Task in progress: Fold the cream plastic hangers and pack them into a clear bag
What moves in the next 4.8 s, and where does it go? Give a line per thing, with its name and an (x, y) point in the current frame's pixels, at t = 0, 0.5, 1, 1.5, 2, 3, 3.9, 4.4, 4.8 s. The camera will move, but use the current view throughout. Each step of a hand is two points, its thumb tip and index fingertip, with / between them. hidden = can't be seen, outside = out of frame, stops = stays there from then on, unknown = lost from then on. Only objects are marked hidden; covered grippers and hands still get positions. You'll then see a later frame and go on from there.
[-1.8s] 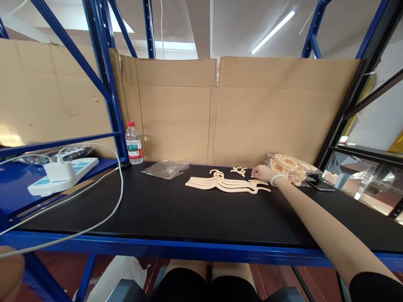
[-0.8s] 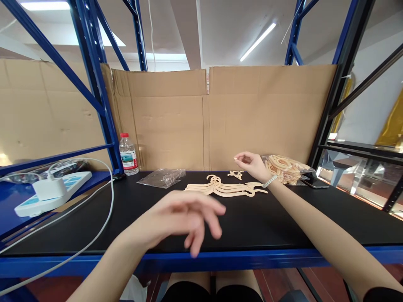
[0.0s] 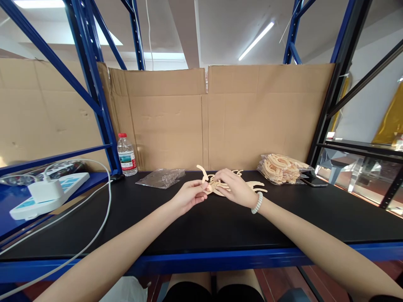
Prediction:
cream plastic hanger: (216, 192) (213, 193) (226, 187) (230, 180) (229, 181) (228, 183) (229, 184) (230, 179) (231, 181)
cream hanger end piece: (205, 174) (180, 179) (179, 179) (182, 181) (183, 180) (186, 180) (182, 181) (177, 184) (184, 194)
left hand: (210, 183)/(209, 188) (196, 185)/(193, 187) (197, 187)/(196, 186) (196, 186)/(192, 189) (197, 187)/(191, 189) (196, 191)/(190, 193) (198, 195)/(189, 193) (197, 190)/(189, 190) (171, 177)/(169, 176)
right hand: (217, 187)/(214, 186) (220, 197)/(224, 199) (231, 193)/(230, 185) (231, 183)/(233, 188) (232, 183)/(230, 184) (232, 184)/(229, 184) (230, 187)/(227, 186) (230, 182)/(231, 183) (230, 183)/(232, 184)

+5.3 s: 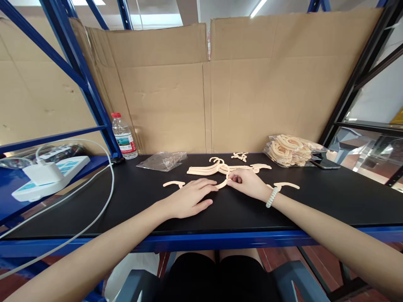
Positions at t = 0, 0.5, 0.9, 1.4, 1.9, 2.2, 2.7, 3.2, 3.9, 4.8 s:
cream plastic hanger: (227, 181) (227, 181) (224, 178) (224, 169) stops
cream hanger end piece: (175, 184) (174, 185) (174, 182) (178, 173) stops
left hand: (211, 203)/(221, 194) (210, 200)/(220, 194) (216, 200)/(216, 178) (218, 186)/(216, 170) (213, 183)/(218, 178) (216, 188)/(218, 189) (215, 188)/(219, 189) (216, 190)/(216, 192) (215, 186)/(219, 186) (213, 189)/(217, 189)
right hand: (228, 182)/(230, 185) (228, 183)/(229, 185) (220, 185)/(223, 169) (220, 175)/(221, 163) (225, 171)/(221, 164) (221, 184)/(222, 187) (221, 187)/(223, 188) (220, 188)/(220, 189) (222, 182)/(212, 183) (240, 154)/(236, 155)

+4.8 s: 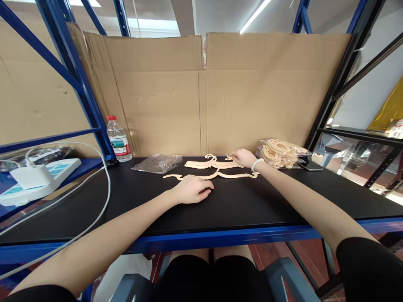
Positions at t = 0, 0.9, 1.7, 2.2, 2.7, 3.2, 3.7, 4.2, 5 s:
cream plastic hanger: (212, 164) (212, 164) (212, 164) (213, 164) (216, 152) (226, 159) (227, 160) (226, 159) (220, 162)
cream hanger end piece: (232, 157) (228, 158) (195, 164) (177, 153) (175, 151) (173, 156) (177, 159) stops
left hand: (208, 191)/(212, 191) (209, 191)/(212, 191) (209, 168)/(206, 172) (191, 153)/(188, 158) (191, 154)/(188, 155) (188, 165)/(187, 165) (188, 170)/(186, 168) (186, 170)/(185, 168) (185, 174)/(180, 170)
right hand: (234, 157)/(230, 158) (229, 159)/(227, 161) (206, 173)/(208, 171) (227, 169)/(227, 169) (229, 159)/(229, 160) (234, 166)/(234, 167) (234, 170)/(234, 169) (234, 168)/(233, 168) (235, 167)/(229, 166)

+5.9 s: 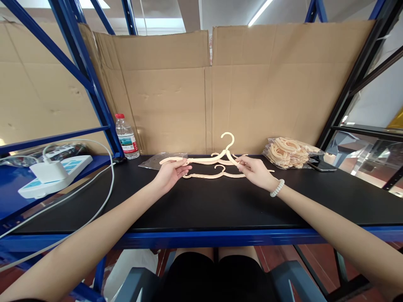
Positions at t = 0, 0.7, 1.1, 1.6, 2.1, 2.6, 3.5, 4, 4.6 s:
cream plastic hanger: (227, 151) (221, 176) (224, 174) stops
cream hanger end piece: (174, 159) (177, 178) (171, 179) hidden hidden hidden (189, 174) stops
left hand: (187, 161)/(185, 160) (176, 165)/(175, 164) (198, 186)/(202, 185) (196, 184)/(199, 182) (189, 177)/(192, 171) (191, 175)/(193, 174) (190, 174)/(192, 173) (193, 174)/(194, 173) (183, 173)/(187, 173)
right hand: (238, 166)/(234, 165) (239, 180)/(242, 184) (242, 180)/(244, 183) (244, 176)/(242, 175) (245, 175)/(244, 174) (247, 175)/(243, 171) (263, 160)/(260, 161) stops

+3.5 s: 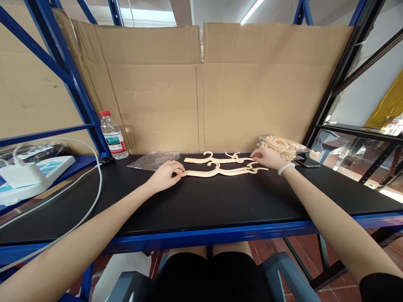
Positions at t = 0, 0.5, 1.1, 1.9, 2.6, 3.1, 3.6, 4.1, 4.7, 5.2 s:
cream plastic hanger: (210, 159) (210, 159) (210, 159) (210, 159) (210, 159) (210, 159) (210, 160) (211, 160) (211, 155) (223, 140)
cream hanger end piece: (234, 155) (234, 155) (234, 155) (234, 155) (233, 155) (236, 146) (203, 164) (186, 170) (198, 178) (185, 175)
left hand: (182, 173)/(184, 173) (185, 174)/(187, 173) (175, 173)/(179, 173) (172, 173)/(177, 176) (185, 181)/(188, 186) (186, 182)/(189, 187) (198, 176)/(198, 170) (192, 168)/(194, 171) (196, 172)/(199, 177) (182, 157)/(186, 167)
right hand: (254, 158)/(251, 159) (253, 158)/(250, 160) (252, 159)/(250, 160) (252, 158)/(249, 160) (236, 155)/(230, 157) (237, 146)/(233, 147) (211, 161)/(213, 158) (233, 158)/(231, 158) (228, 161)/(229, 162) (236, 152)/(237, 153)

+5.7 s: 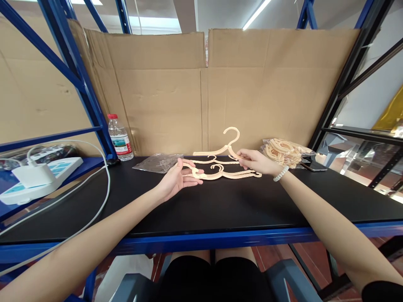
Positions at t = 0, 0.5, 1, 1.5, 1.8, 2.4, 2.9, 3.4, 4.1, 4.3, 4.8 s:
cream plastic hanger: (228, 147) (233, 157) (232, 160) (233, 160) (231, 163) (230, 164) (228, 164) (227, 167) (225, 168) (226, 162) (233, 153)
cream hanger end piece: (192, 169) (182, 168) (176, 168) (180, 166) (181, 165) (179, 164) (179, 164) (176, 163) (176, 164) (175, 163) (179, 157)
left hand: (185, 157)/(195, 165) (196, 172)/(198, 176) (198, 176)/(197, 173) (196, 173)/(193, 174) (196, 175)/(192, 176) (194, 175)/(189, 176) (193, 174)/(189, 175) (193, 175)/(185, 175) (194, 177)/(186, 175) (196, 174)/(188, 173) (201, 181)/(194, 182)
right hand: (238, 161)/(238, 162) (237, 170)/(239, 169) (234, 165)/(240, 169) (235, 164)/(232, 169) (233, 167)/(225, 166) (231, 167)/(223, 167) (230, 168)/(223, 167) (228, 171)/(223, 174) (226, 171)/(222, 174) (228, 164)/(226, 161) (232, 154)/(238, 154)

